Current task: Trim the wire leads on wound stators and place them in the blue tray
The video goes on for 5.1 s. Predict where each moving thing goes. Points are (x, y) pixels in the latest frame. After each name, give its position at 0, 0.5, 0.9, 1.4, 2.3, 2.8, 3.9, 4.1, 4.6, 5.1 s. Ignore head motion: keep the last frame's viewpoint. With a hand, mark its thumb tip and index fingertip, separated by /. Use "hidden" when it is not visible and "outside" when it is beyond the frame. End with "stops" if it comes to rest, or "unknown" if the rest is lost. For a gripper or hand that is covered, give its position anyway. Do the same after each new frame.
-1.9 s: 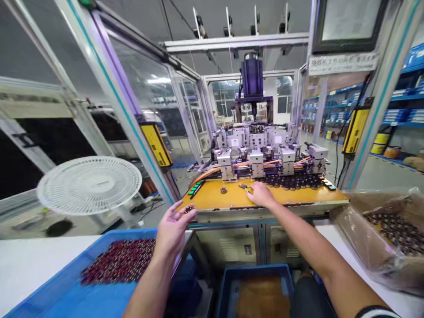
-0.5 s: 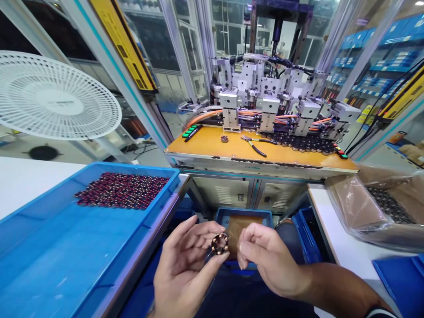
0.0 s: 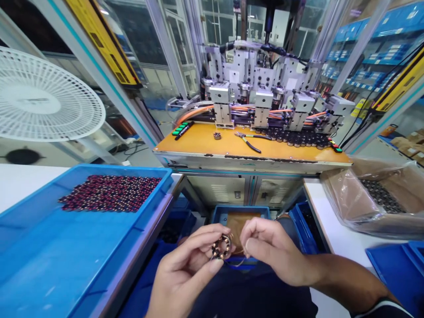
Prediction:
copper-wound ring stator: (222, 248) (230, 255) (236, 267) (226, 265) (229, 270) (227, 278) (235, 262) (235, 252) (226, 292) (225, 262)
left hand: (223, 257)/(219, 242) (232, 261)/(229, 245) (238, 275)/(240, 257) (225, 275)/(226, 253) (229, 294)/(233, 255) (221, 314)/(232, 274) (232, 278)/(234, 264) (231, 276)/(228, 257) (216, 297)/(239, 280) outside/(198, 293)
right hand: (241, 250)/(244, 252) (245, 258)/(258, 254) (253, 256)/(257, 249) (226, 252)/(242, 251) (239, 265)/(242, 274) (249, 271)/(246, 258) (248, 266)/(245, 267) (250, 253)/(246, 259) (241, 289)/(240, 294) (244, 249)/(240, 261)

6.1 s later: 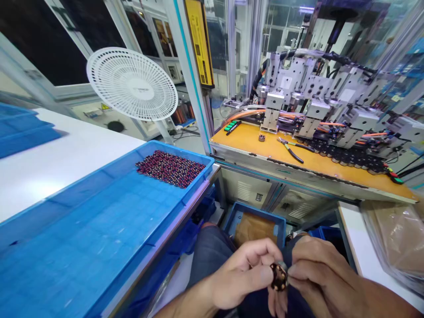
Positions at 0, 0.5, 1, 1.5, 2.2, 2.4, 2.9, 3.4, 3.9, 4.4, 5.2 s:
copper-wound ring stator: (278, 276) (284, 257) (282, 241) (275, 237) (290, 236) (283, 235) (283, 240) (278, 241) (275, 248) (251, 231) (259, 228)
green and black wire cutters: (291, 148) (291, 148) (291, 148) (291, 148) (291, 148) (291, 148) (291, 148) (291, 148) (291, 148) (290, 148) (281, 267)
left hand: (269, 270)/(278, 273) (261, 243)/(280, 252) (280, 256)/(269, 246) (274, 248)/(272, 241) (261, 222)/(259, 211) (276, 259)/(276, 232) (276, 251)/(284, 237) (275, 251)/(284, 244) (269, 261)/(282, 257) (245, 242)/(254, 240) (252, 238)/(262, 231)
right hand: (301, 276)/(293, 282) (295, 249)/(293, 256) (297, 237)/(302, 253) (286, 245)/(288, 254) (291, 240)/(293, 232) (294, 247)/(288, 237) (294, 250)/(293, 253) (329, 246)/(326, 238) (285, 256)/(287, 275) (284, 153)/(291, 152) (292, 304)/(275, 251)

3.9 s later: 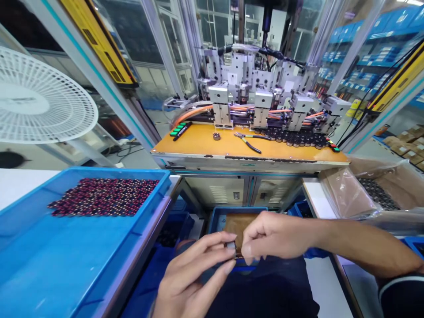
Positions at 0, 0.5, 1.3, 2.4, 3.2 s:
copper-wound ring stator: (231, 248) (203, 241) (213, 235) (211, 241) (210, 248)
green and black wire cutters: (248, 140) (247, 140) (251, 259) (248, 246) (245, 266)
left hand: (227, 263)/(236, 255) (199, 255)/(204, 250) (208, 246)/(213, 237) (206, 253)/(211, 248) (203, 269)/(181, 258)
right hand: (241, 253)/(247, 269) (241, 147)/(249, 144) (264, 289)/(243, 247) (251, 270)/(234, 247) (260, 308)/(227, 259)

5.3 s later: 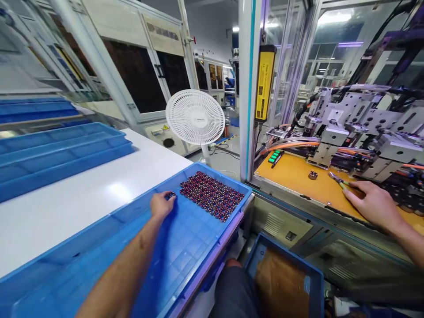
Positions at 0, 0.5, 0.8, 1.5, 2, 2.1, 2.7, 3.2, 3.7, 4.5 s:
copper-wound ring stator: (313, 175) (313, 175) (313, 175) (326, 221) outside outside outside outside outside outside
green and black wire cutters: (344, 185) (342, 186) (344, 187) (379, 195) (374, 205) stops
left hand: (176, 192)/(172, 190) (187, 187)/(182, 182) unknown
right hand: (346, 190)/(349, 186) (343, 191)/(345, 187) (343, 191)/(347, 188) (371, 200)/(367, 189) unknown

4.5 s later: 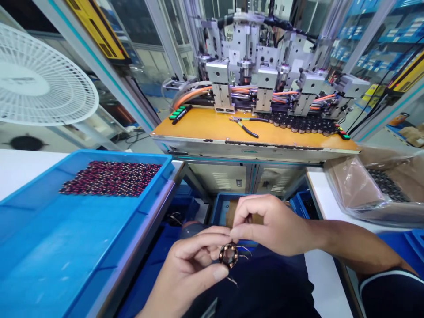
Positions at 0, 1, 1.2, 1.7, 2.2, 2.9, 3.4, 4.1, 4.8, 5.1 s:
copper-wound ring stator: (229, 256) (229, 266) (229, 268) (231, 268) (232, 257) (236, 233) (240, 246) (243, 254) (228, 253) (228, 228)
left hand: (231, 269)/(231, 243) (232, 293)/(235, 249) (235, 296)/(237, 257) (226, 295)/(237, 258) (235, 281)/(240, 250) (233, 254)/(229, 243) (229, 234)/(247, 249) (215, 255)/(238, 253) (191, 256)/(227, 244) (218, 259)/(217, 237)
right hand: (227, 237)/(238, 240) (237, 259)/(239, 270) (241, 264)/(242, 275) (244, 277)/(241, 262) (247, 260)/(244, 256) (253, 230)/(249, 236) (251, 248)/(246, 249) (246, 253)/(248, 261) (233, 249)/(232, 256) (239, 232)/(236, 239)

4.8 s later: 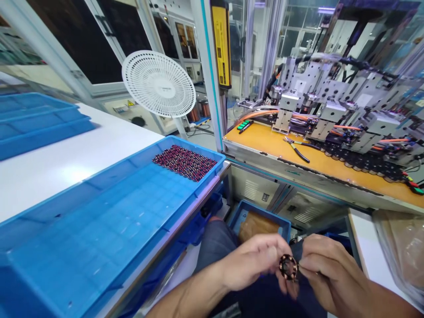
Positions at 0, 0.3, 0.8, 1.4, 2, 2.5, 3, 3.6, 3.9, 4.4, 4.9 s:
copper-wound ring stator: (288, 268) (286, 243) (297, 267) (294, 246) (295, 241) (293, 239) (295, 244) (293, 253) (282, 247) (268, 233) (274, 233)
green and black wire cutters: (297, 148) (297, 148) (297, 148) (297, 148) (297, 148) (297, 148) (297, 148) (297, 148) (297, 148) (296, 148) (308, 247)
left hand: (273, 255)/(287, 258) (287, 269)/(281, 247) (289, 264)/(294, 266) (286, 256)/(283, 242) (281, 235)/(281, 227) (286, 250)/(295, 234) (288, 252)/(295, 243) (287, 263)/(299, 258) (274, 258)/(289, 258) (262, 241)/(272, 238) (267, 239)/(277, 237)
right hand: (310, 267)/(303, 272) (309, 252)/(303, 258) (319, 264)/(312, 270) (314, 250)/(315, 260) (305, 258)/(292, 241) (299, 255)/(299, 245) (308, 254)/(309, 258) (308, 260)/(307, 268) (295, 188)/(296, 187) (288, 154)/(296, 151) (310, 265)/(303, 230)

